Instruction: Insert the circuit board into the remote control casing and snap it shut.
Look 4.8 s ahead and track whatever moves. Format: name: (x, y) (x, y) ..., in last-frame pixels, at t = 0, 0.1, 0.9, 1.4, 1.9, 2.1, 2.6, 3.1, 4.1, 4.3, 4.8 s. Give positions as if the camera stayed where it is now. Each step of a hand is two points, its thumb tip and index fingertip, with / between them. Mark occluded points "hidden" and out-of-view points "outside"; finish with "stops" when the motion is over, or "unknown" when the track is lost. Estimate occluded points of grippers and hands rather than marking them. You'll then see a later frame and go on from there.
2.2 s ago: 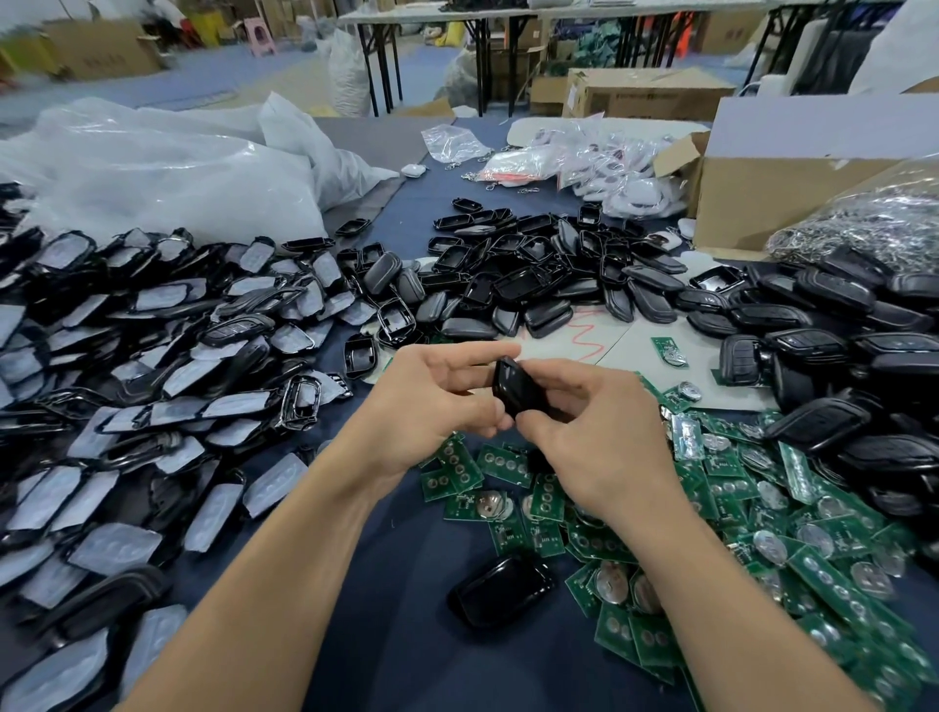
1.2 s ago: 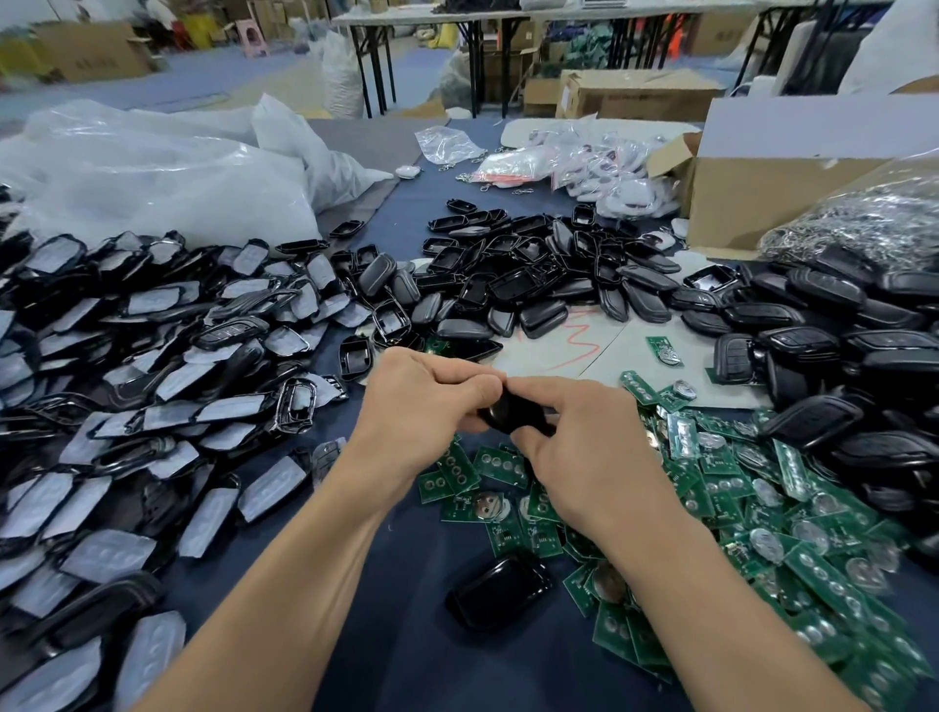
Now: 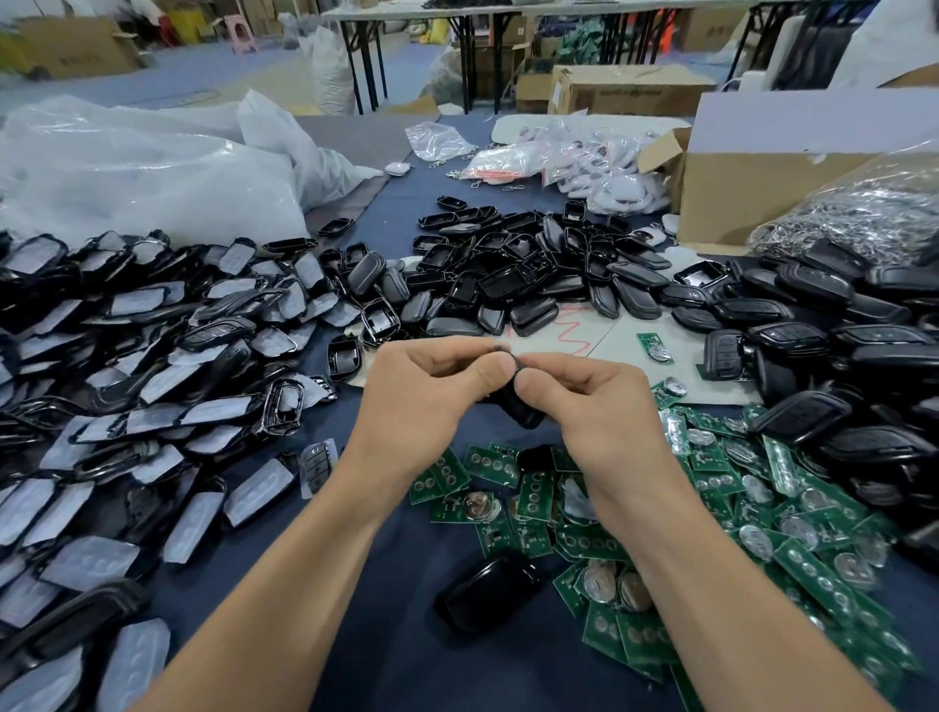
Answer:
black remote control: (512, 396) (509, 375) (503, 370) (829, 265) (810, 297) stops
black remote casing half: hidden hidden hidden hidden (520, 314) (505, 331) (511, 366) (457, 348) (493, 369) (501, 369) (512, 392)
green circuit board: (491, 465) (491, 465) (491, 465) (491, 465) (491, 465) (491, 465) (491, 465) (495, 455) (533, 361) (545, 381) (527, 391)
left hand: (504, 360)/(511, 348) (521, 356)/(533, 350) (473, 330)/(520, 339) (462, 339)/(490, 334) (432, 339)/(459, 337) (437, 340)/(466, 338) (502, 363)/(497, 325) (441, 338)/(449, 329) (480, 389)/(492, 344) (485, 382)/(493, 345) (502, 397)/(523, 361)
right hand: (508, 376)/(501, 363) (508, 370)/(500, 354) (507, 371)/(503, 359) (699, 313)/(684, 270) (527, 329)/(517, 288) (524, 333)/(504, 314) (526, 354)/(504, 356) (481, 460)/(475, 449) (536, 386)/(544, 367) (550, 373)/(538, 360) (525, 380)/(534, 370)

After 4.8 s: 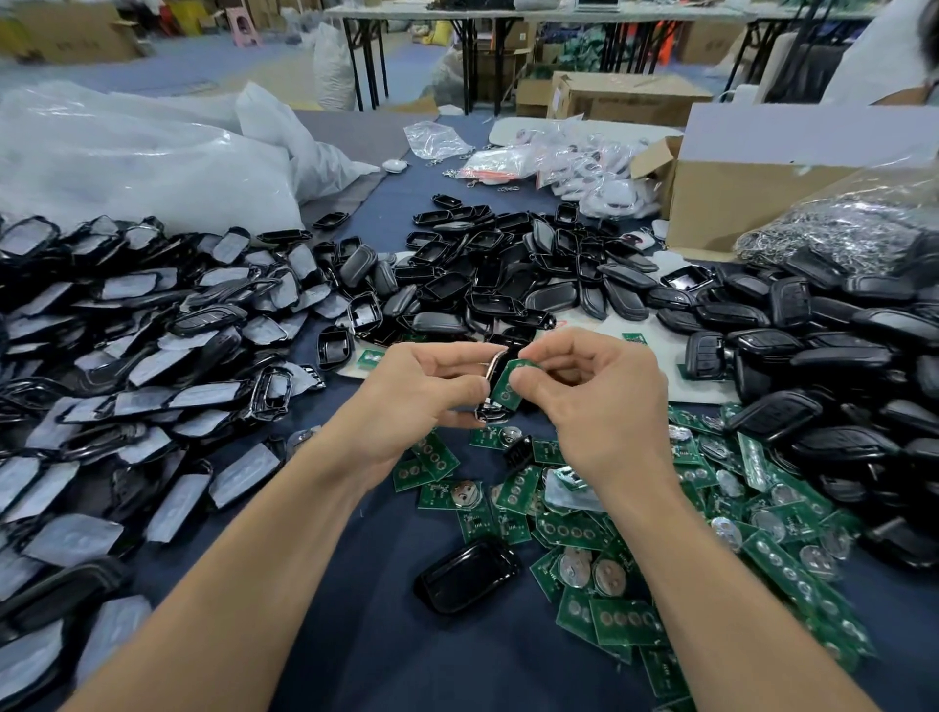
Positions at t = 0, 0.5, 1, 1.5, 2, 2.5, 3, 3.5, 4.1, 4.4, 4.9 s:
black remote casing half: (497, 385) (502, 389) (503, 394) (505, 390) (503, 380) (512, 376) (508, 372) (269, 288) (148, 293) (135, 295) (160, 293)
green circuit board: (512, 383) (511, 387) (509, 396) (508, 392) (503, 380) (509, 378) (506, 372) (263, 279) (135, 282) (122, 286) (147, 283)
left hand: (488, 389)/(509, 355) (489, 393)/(512, 361) (499, 395)/(512, 358) (508, 414)/(524, 358) (498, 408)/(508, 351) (514, 403)/(533, 372) (509, 397)/(528, 369) (289, 304)/(276, 293) (177, 304)/(165, 293) (168, 307)/(155, 298) (188, 305)/(179, 297)
right hand: (510, 373)/(519, 363) (518, 364)/(522, 353) (514, 373)/(517, 368) (506, 369)/(516, 347) (500, 365)/(504, 344) (509, 364)/(525, 359) (510, 379)/(512, 369) (397, 368)/(366, 369) (272, 342)/(271, 358) (231, 329)/(265, 338) (314, 304)/(308, 318)

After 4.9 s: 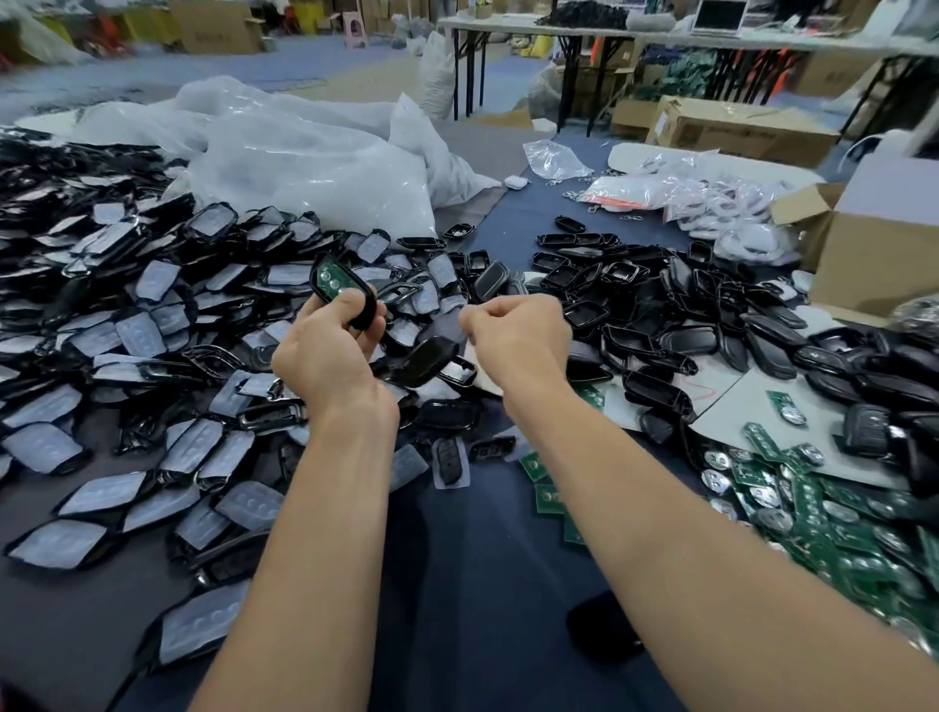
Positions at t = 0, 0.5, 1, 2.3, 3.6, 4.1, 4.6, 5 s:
black remote casing half: (343, 291) (518, 314) (631, 402) (624, 397) (680, 409) (673, 423) (679, 424) (663, 412)
green circuit board: (336, 280) (520, 309) (635, 395) (628, 391) hidden hidden hidden hidden
black remote cover with gray keypad: (428, 360) (637, 429) (648, 448) (662, 417) (692, 407) (681, 422) (686, 423) (667, 406)
left hand: (364, 304)/(356, 295) (524, 339)/(532, 327) (626, 416)/(661, 402) (621, 389)/(662, 393) (642, 439)/(677, 386) (640, 397)/(658, 382) (646, 393)/(673, 390) (636, 383)/(664, 382)
right hand: (467, 317)/(462, 331) (677, 412)/(669, 435) (677, 420)/(676, 443) (655, 425)/(656, 392) (665, 423)/(689, 401) (664, 444)/(654, 380) (667, 447)/(664, 386) (667, 412)/(675, 383)

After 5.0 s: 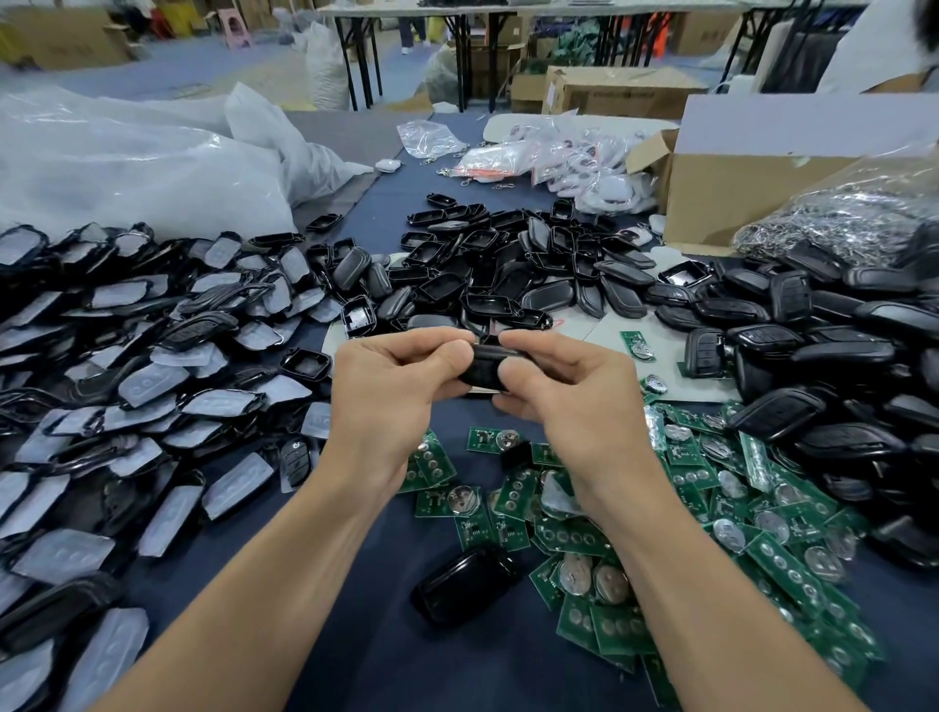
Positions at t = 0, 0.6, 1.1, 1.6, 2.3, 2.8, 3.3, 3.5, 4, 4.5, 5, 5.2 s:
black remote casing half: hidden hidden hidden hidden (493, 357) (458, 351) (410, 342) (418, 339) (454, 354) (428, 328) (426, 312) (459, 342)
small black button piece: (515, 455) (515, 455) (515, 455) (515, 455) (515, 455) (507, 438) (501, 424) (517, 382) (510, 366) (521, 371) hidden hidden
green circuit board: (491, 440) (491, 440) (491, 440) (491, 440) (491, 440) (491, 440) (491, 440) (491, 440) (491, 440) (491, 440) (483, 448) (494, 378)
left hand: (468, 346)/(479, 340) (489, 359)/(493, 340) (469, 330)/(505, 346) (424, 308)/(490, 335) (407, 319)/(441, 331) (477, 358)/(493, 324) (412, 348)/(427, 347) (416, 341)/(421, 334) (471, 345)/(472, 347) (433, 340)/(447, 345) (424, 330)/(434, 362) (461, 348)/(459, 374)
right hand: (500, 369)/(497, 339) (497, 380)/(492, 360) (480, 379)/(481, 371) (499, 376)/(497, 372) (509, 372)/(482, 362) (479, 412)/(449, 356) (489, 435)/(496, 432) (519, 386)/(507, 403) (521, 361)/(524, 359) (531, 373)/(521, 333) (482, 442)/(486, 437) (490, 397)/(498, 386)

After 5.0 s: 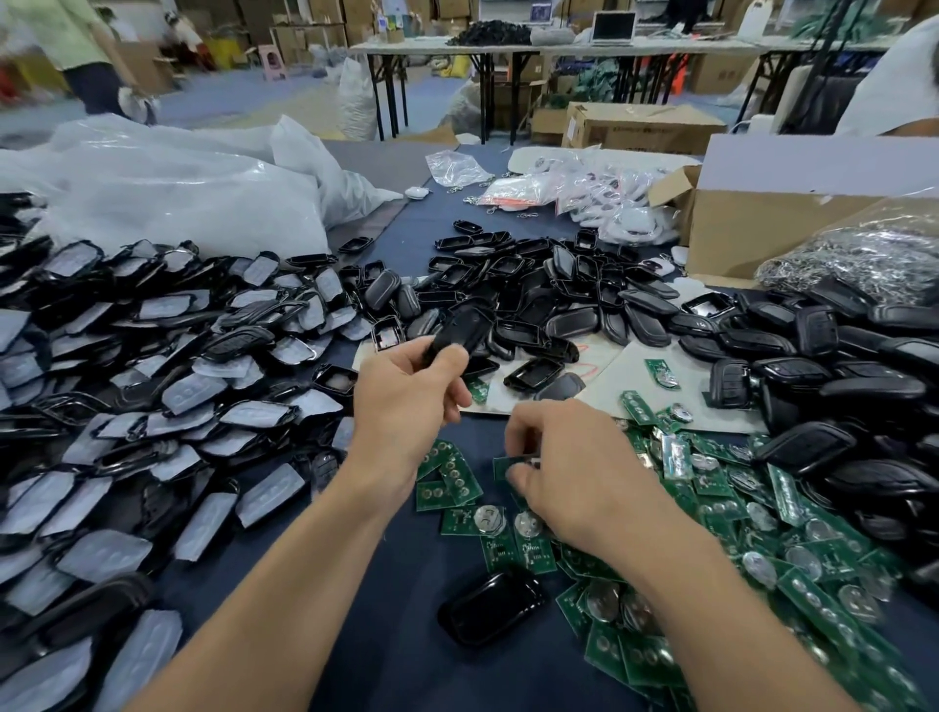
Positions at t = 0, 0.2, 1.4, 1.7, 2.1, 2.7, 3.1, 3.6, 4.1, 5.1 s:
black remote casing half: (459, 333) (490, 363) (511, 376) (509, 375) (513, 378) (527, 382) (531, 382) (520, 389) (524, 384) (193, 301)
green circuit board: (511, 468) (524, 399) (559, 382) (558, 382) (562, 388) (535, 390) (540, 388) (527, 392) (526, 386) (173, 291)
left hand: (455, 350)/(465, 381) (490, 369)/(488, 394) (493, 396)/(510, 394) (492, 397)/(508, 394) (495, 398)/(501, 379) (509, 408)/(531, 402) (512, 414)/(533, 412) (511, 404)/(516, 412) (510, 398)/(519, 410) (218, 309)/(202, 306)
right hand: (508, 463)/(513, 458) (519, 418)/(528, 407) (557, 397)/(539, 342) (553, 401)/(540, 359) (561, 371)/(564, 371) (546, 381)/(547, 398) (553, 378)/(553, 398) (526, 392)/(548, 410) (525, 389)/(545, 378) (326, 387)/(326, 391)

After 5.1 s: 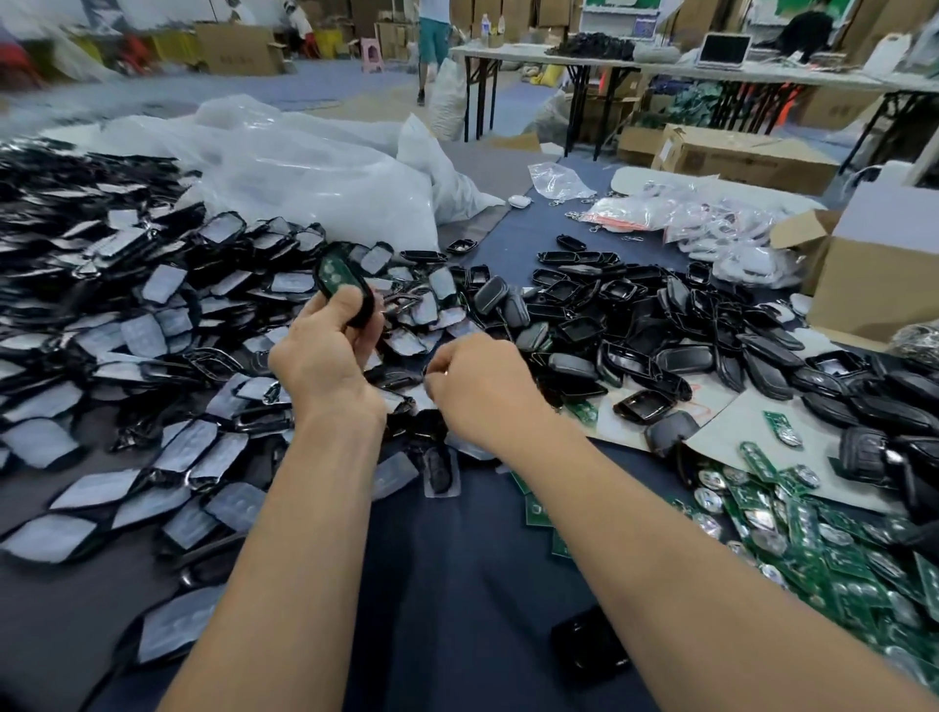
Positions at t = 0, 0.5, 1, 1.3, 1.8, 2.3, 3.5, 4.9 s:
black remote casing half: (345, 285) (356, 287) (367, 287) (366, 290) (524, 345) (584, 405) (590, 402) (596, 399)
green circuit board: (339, 275) (352, 276) (362, 277) (363, 280) (527, 335) (592, 393) (590, 403) (594, 402)
black remote cover with gray keypad: (469, 445) (469, 445) (469, 445) (473, 447) (614, 436) (635, 443) (660, 417) (668, 402)
small translucent rubber keypad: hidden (448, 372) (500, 357) (513, 385) hidden hidden hidden hidden
left hand: (363, 295)/(352, 291) (373, 295)/(364, 288) (385, 299)/(374, 293) (386, 301)/(374, 295) (523, 358)/(517, 343) (577, 416)/(610, 413) (622, 448)/(647, 411) (641, 417)/(663, 389)
right hand: (440, 384)/(436, 387) (448, 377)/(445, 380) (503, 360)/(496, 343) (482, 441)/(488, 435) (608, 453)/(614, 433) (623, 450)/(623, 433) (666, 408)/(618, 417) (667, 392)/(643, 393)

